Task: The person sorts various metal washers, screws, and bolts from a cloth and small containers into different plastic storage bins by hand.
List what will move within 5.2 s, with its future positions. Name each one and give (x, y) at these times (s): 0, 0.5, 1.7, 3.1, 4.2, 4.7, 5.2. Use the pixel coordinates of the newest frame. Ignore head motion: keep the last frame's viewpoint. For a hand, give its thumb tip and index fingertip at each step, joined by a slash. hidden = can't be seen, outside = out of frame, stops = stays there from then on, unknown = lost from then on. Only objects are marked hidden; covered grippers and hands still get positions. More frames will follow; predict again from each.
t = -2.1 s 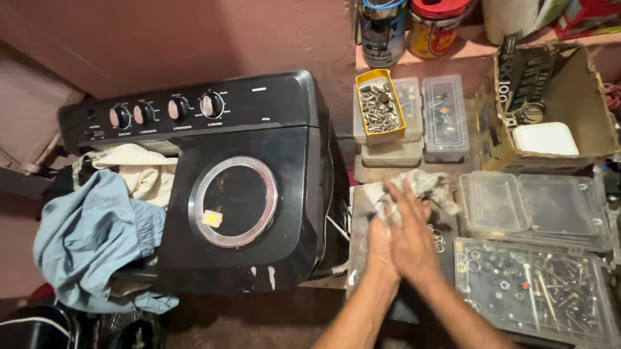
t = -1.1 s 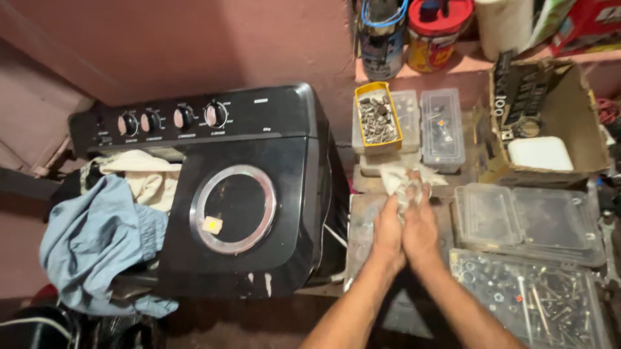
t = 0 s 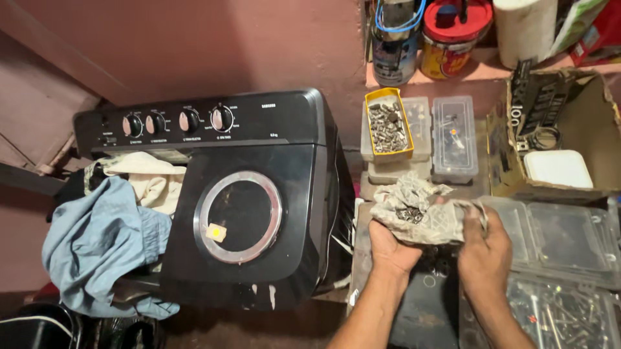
dirty white cloth rag: (422, 213) (406, 213) (494, 213) (432, 221) (380, 263) (378, 269) (372, 273)
handful of metal washers: (409, 213) (413, 219) (521, 228) (498, 226) stops
left hand: (389, 196)/(411, 180) (393, 191)/(411, 187) (460, 192)/(481, 183) (404, 195)/(424, 182) (362, 240)/(375, 240) (350, 256)/(366, 253) (347, 249)/(361, 248)
right hand: (471, 212)/(467, 205) (423, 203)/(420, 191) (555, 213)/(532, 194) (529, 202)/(516, 198) (452, 267)/(449, 242) (444, 279)/(445, 247) (433, 266)/(439, 247)

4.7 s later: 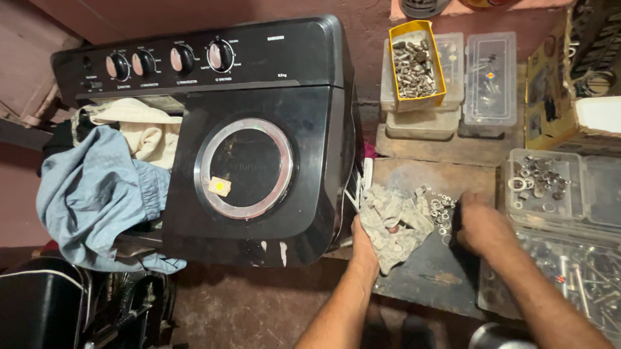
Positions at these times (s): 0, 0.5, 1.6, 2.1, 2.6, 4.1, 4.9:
dirty white cloth rag: (394, 223) (390, 227) (412, 229) (407, 228) (416, 211) (415, 205) (421, 173)
left hand: (365, 210)/(381, 207) (363, 202)/(378, 201) (420, 232)/(399, 216) (407, 208)/(402, 200) (415, 193)/(400, 187) (392, 186)/(408, 180) (397, 178)/(416, 179)
right hand: (466, 233)/(469, 201) (454, 220)/(461, 201) (433, 220)/(455, 187) (421, 207)/(430, 185) (446, 207)/(440, 187) (447, 168)/(458, 184) (407, 181)/(420, 185)

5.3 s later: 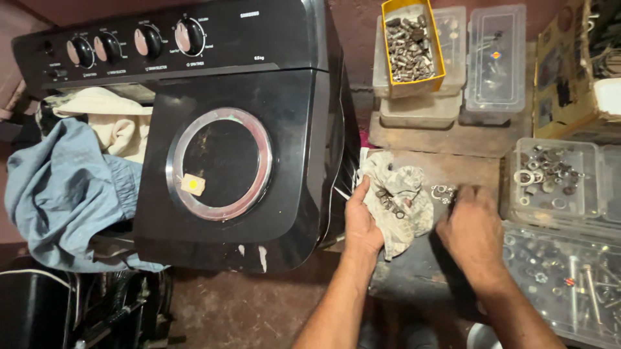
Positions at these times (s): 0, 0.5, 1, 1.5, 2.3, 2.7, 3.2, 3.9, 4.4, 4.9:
dirty white cloth rag: (398, 202) (399, 206) (399, 208) (402, 206) (401, 205) (391, 207) (418, 192) (446, 162) (456, 157) (465, 163)
handful of metal washers and rings: (391, 203) (388, 210) (388, 211) (391, 209) (393, 206) (392, 202) (411, 187) hidden hidden hidden
left hand: (367, 176)/(386, 168) (368, 185)/(385, 176) (368, 184)/(385, 176) (372, 183)/(387, 177) (374, 184)/(395, 178) (375, 184)/(394, 181) (386, 168)/(414, 158) (429, 164)/(447, 158) (441, 157)/(461, 156) (448, 162)/(465, 155)
right hand: (447, 210)/(463, 190) (454, 197)/(464, 176) (445, 219)/(428, 184) (446, 196)/(447, 180) (450, 186)/(453, 176) (397, 206)/(401, 194) (433, 232)/(433, 214) (451, 194)/(456, 173) (457, 179)/(468, 161) (470, 184)/(479, 163)

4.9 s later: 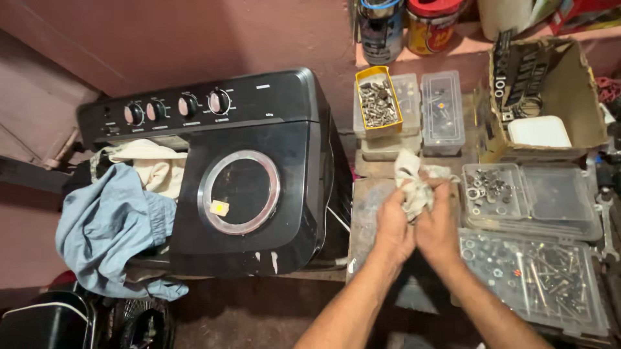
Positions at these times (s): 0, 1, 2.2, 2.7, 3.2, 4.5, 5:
dirty white cloth rag: (415, 184) (420, 166) (431, 164) (428, 167) (421, 175) (423, 171) (434, 174)
left hand: (406, 185)/(417, 180) (409, 165)/(423, 164) (422, 169)/(435, 164) (413, 157)/(427, 161) (406, 167)/(423, 161) (414, 159)/(429, 148) (407, 151)/(414, 142)
right hand: (418, 197)/(422, 181) (425, 187)/(433, 170) (441, 176)/(448, 164) (438, 195)/(441, 179) (432, 186)/(437, 176) (452, 162)/(436, 154) (464, 157)/(444, 149)

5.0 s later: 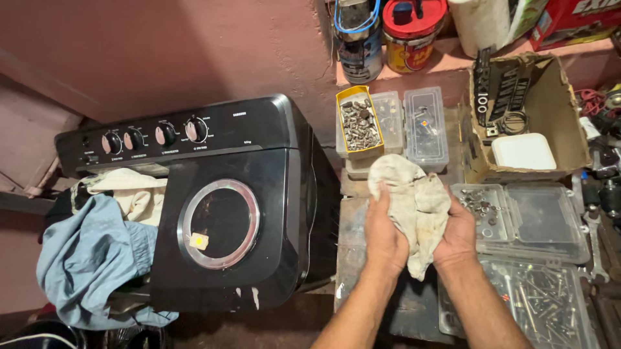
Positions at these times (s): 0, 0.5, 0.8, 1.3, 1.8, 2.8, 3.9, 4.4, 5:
dirty white cloth rag: (414, 206) (407, 197) (401, 199) (400, 207) (402, 207) (406, 212) (354, 215) (353, 229) (355, 238)
handful of metal washers and rings: (422, 202) (428, 202) (431, 207) (434, 208) (454, 206) (478, 214) stops
left hand: (384, 185)/(393, 173) (413, 194)/(408, 180) (390, 191)/(394, 177) (385, 195)/(399, 186) (383, 196)/(393, 185) (401, 209)/(403, 199) (337, 205)/(340, 193) (341, 219)/(344, 210) (336, 222)/(349, 216)
right hand: (445, 186)/(425, 177) (444, 186)/(425, 179) (447, 191)/(430, 181) (452, 192)/(438, 183) (471, 194)/(457, 190) (418, 216)/(419, 205) (422, 240)/(425, 225) (387, 242)/(402, 223) (402, 260)/(390, 234)

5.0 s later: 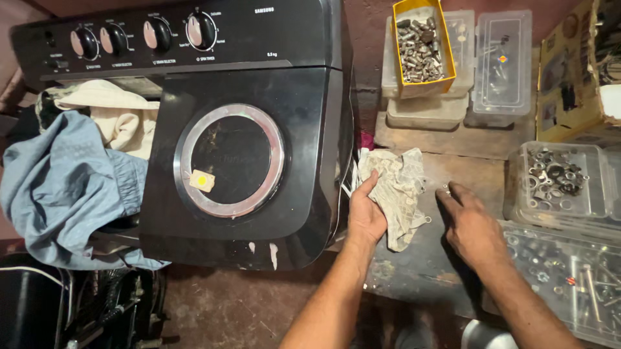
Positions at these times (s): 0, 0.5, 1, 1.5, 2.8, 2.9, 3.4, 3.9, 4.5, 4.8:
bunch of tiny metal washers: (446, 190) (447, 188) (447, 190) (447, 192) (403, 194) (403, 195) (400, 194) stops
left hand: (375, 171)/(391, 165) (382, 176)/(394, 169) (382, 176)/(395, 170) (384, 177)/(397, 171) (385, 178)/(398, 174) stops
right hand: (453, 222)/(442, 191) (450, 203)/(447, 192) (448, 207)/(450, 190) (447, 194)/(451, 191) (458, 163)/(464, 151) (461, 156)/(460, 148) (457, 157)/(463, 150) (437, 195)/(440, 176) (444, 206)/(443, 197) (452, 210)/(445, 194)

